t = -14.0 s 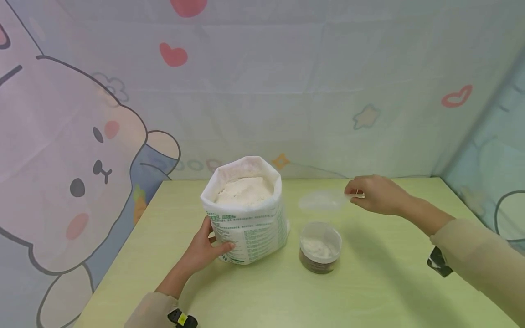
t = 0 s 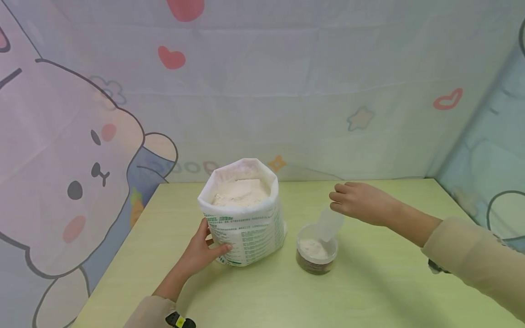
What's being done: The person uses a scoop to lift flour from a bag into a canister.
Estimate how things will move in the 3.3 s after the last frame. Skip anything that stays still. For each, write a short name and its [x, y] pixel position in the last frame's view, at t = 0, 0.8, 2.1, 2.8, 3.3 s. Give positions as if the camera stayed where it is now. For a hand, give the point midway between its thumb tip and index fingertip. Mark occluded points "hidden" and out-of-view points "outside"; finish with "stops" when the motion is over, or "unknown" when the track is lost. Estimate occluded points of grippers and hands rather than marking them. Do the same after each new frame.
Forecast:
translucent plastic scoop: [331, 222] [325, 222] [323, 215] [322, 186] [315, 169]
right hand: [337, 201] [339, 199] [338, 211] [338, 188] [333, 171]

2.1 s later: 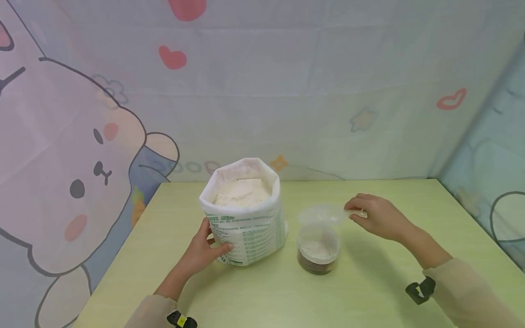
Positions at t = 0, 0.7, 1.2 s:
translucent plastic scoop: [325, 215] [324, 186] [317, 169]
right hand: [340, 211] [340, 188] [335, 171]

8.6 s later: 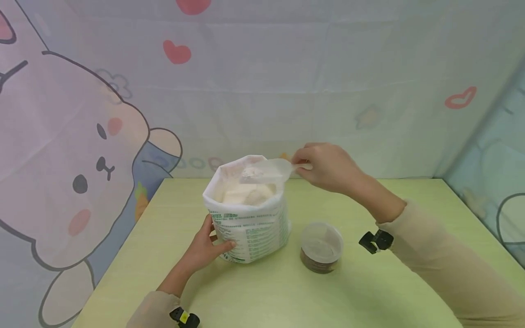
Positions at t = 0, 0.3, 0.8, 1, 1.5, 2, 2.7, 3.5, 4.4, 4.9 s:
translucent plastic scoop: [272, 171] [283, 170] [305, 170] [312, 171] [324, 185] [333, 200] [341, 220] stops
right hand: [292, 168] [303, 169] [324, 171] [331, 174] [342, 185] [349, 202] [355, 218] [353, 213] [355, 207] [358, 206]

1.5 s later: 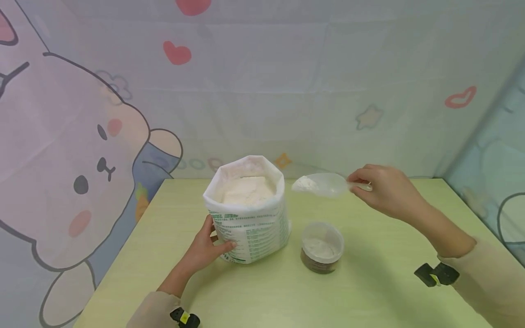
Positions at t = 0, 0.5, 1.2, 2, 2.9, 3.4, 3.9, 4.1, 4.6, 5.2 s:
translucent plastic scoop: [325, 185] [334, 201] [342, 221] [341, 224] [340, 224] [342, 223] [341, 224] [341, 224] [335, 226] [335, 212]
right hand: [342, 185] [350, 202] [356, 218] [354, 213] [356, 207] [359, 206] [358, 209] [357, 214] [353, 220] [352, 211]

